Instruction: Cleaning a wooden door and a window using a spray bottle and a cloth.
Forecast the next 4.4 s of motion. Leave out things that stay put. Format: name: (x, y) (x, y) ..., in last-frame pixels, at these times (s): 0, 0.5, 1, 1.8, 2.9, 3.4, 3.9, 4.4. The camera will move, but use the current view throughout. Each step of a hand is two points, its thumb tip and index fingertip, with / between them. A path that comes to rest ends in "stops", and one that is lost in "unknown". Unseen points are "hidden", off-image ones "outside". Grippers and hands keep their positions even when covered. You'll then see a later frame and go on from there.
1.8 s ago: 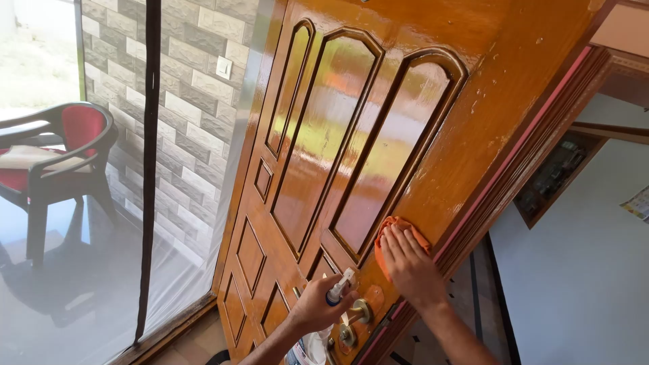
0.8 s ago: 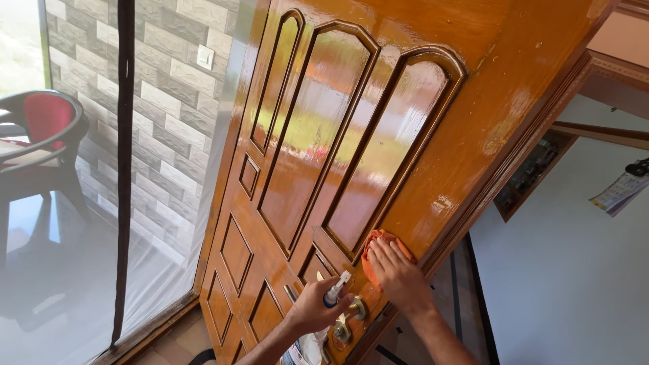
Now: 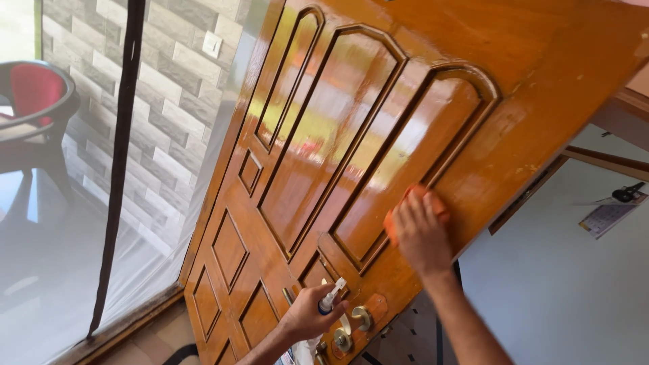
orange cloth: (416, 211) (386, 256) (500, 138) (480, 194) (456, 180) (437, 201) (495, 166) (425, 259)
clear spray bottle: (306, 344) (303, 327) (307, 305) (301, 315) (305, 316) (324, 281) (307, 307) (306, 324)
left hand: (346, 305)/(332, 310) (337, 293)/(324, 299) (353, 257)/(338, 263) (346, 262)/(333, 268) (349, 269)/(335, 275) (347, 267)/(333, 273) (344, 264)/(332, 270) (351, 273)/(337, 277)
right hand: (399, 220)/(399, 204) (383, 266)/(382, 250) (481, 153)/(478, 126) (472, 210)/(459, 181) (445, 190)/(439, 165) (442, 204)/(441, 202) (488, 187)/(509, 144) (422, 271)/(434, 242)

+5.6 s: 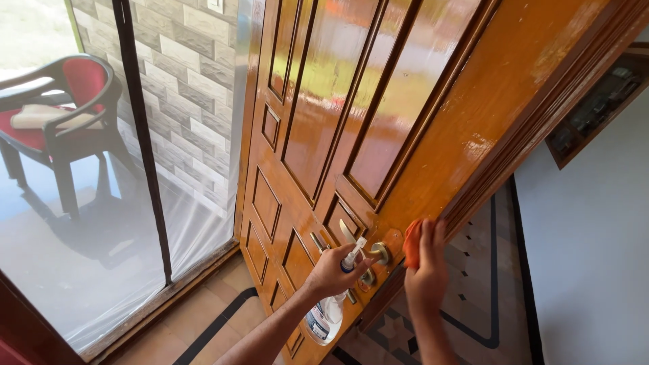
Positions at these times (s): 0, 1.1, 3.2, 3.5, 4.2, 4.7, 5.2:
orange cloth: (417, 242) (390, 291) hidden outside outside outside outside
clear spray bottle: (328, 309) (325, 334) outside outside outside outside outside
left hand: (369, 263)/(358, 266) (362, 293)/(350, 297) outside outside outside outside outside
right hand: (420, 248)/(428, 220) (394, 293)/(399, 280) unknown

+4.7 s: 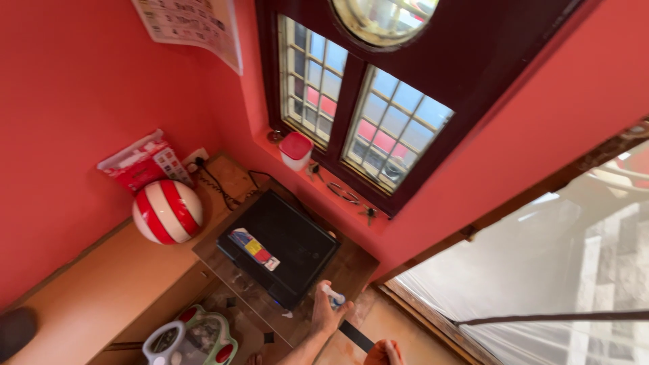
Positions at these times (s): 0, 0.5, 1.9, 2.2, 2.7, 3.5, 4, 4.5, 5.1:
orange cloth: (381, 354) (352, 257) (245, 199) (171, 268) (164, 283) (252, 185) (334, 167) (330, 162) (187, 235)
white container with red lid: (296, 151) (296, 151) (210, 194) (151, 267) (147, 285) (153, 284) stops
small bottle of yellow liquid with red cap: (275, 136) (275, 136) (275, 136) (275, 136) (275, 136) (275, 136) (295, 135) (269, 158) (117, 268)
bunch of keys with black head: (315, 170) (315, 170) (315, 170) (315, 170) (315, 170) (315, 170) (315, 170) (331, 159) (177, 229)
left hand: (352, 303)/(329, 281) (284, 217)/(260, 199) (214, 196)/(179, 173) (150, 263)/(114, 265) (146, 279)/(112, 287) (222, 155)/(215, 149) (293, 125)/(288, 128) (259, 145)/(256, 151) (98, 257)/(98, 261)
right hand: (391, 341)/(390, 347) (358, 235)/(354, 238) (239, 181)/(234, 181) (159, 255)/(160, 257) (149, 275)/(148, 271) (245, 171)/(242, 173) (330, 160)/(335, 154) (329, 153)/(332, 154) (177, 224)/(182, 223)

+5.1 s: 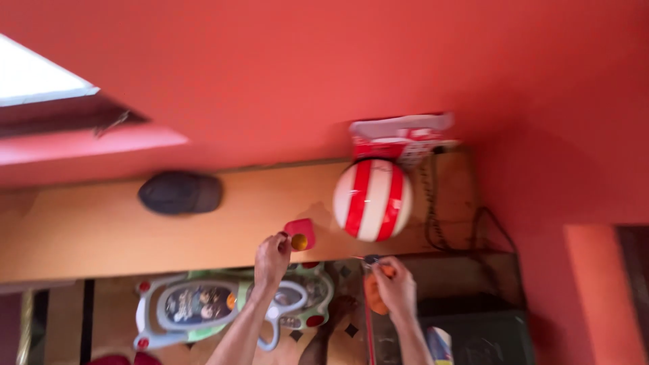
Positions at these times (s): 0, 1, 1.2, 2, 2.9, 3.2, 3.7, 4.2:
orange cloth: (377, 289) (323, 264) (327, 262) (339, 283) outside outside outside outside
bunch of keys with black head: (369, 260) (331, 240) (336, 242) hidden (332, 237) stops
folded eyeglasses: outside outside outside outside outside outside outside (391, 287)
small bunch of metal keys: outside outside outside outside outside outside outside (380, 347)
left hand: (292, 239)/(290, 241) (286, 244)/(290, 239) (288, 243)/(289, 236) (338, 250)/(336, 245) outside outside outside (381, 300)/(375, 284)
right hand: (377, 266)/(381, 266) (333, 246)/(333, 250) (337, 246)/(337, 248) (339, 260)/(338, 268) outside outside outside (381, 353)/(383, 353)

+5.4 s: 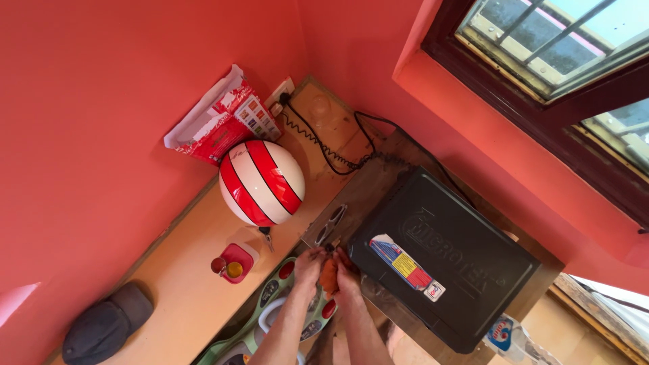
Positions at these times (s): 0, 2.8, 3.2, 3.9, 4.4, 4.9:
orange cloth: (330, 275) hidden hidden hidden outside hidden
clear spray bottle: (510, 338) outside (548, 255) (414, 182) outside outside

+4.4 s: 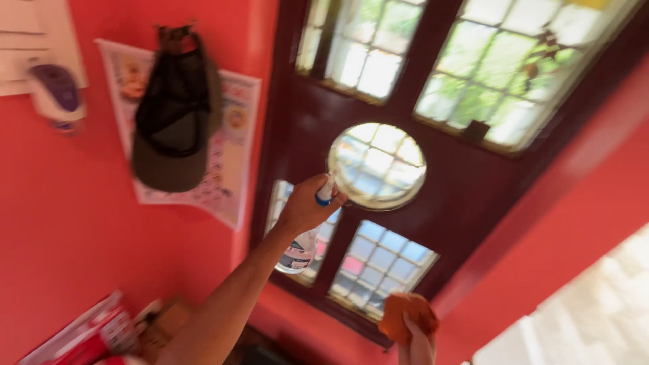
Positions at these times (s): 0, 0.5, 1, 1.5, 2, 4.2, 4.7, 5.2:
orange cloth: (408, 316) (492, 338) outside outside outside hidden hidden outside
clear spray bottle: (302, 241) (409, 297) outside outside (242, 364) (322, 340) (263, 295) outside
left hand: (343, 197)/(329, 197) (475, 256)/(450, 253) (434, 352)/(432, 342) outside/(343, 364) (281, 316)/(275, 317) (355, 295)/(349, 293) (278, 254)/(275, 250) (319, 327)/(315, 322)
right hand: (405, 316)/(410, 299) (490, 338)/(507, 327) outside outside outside/(415, 356) unknown

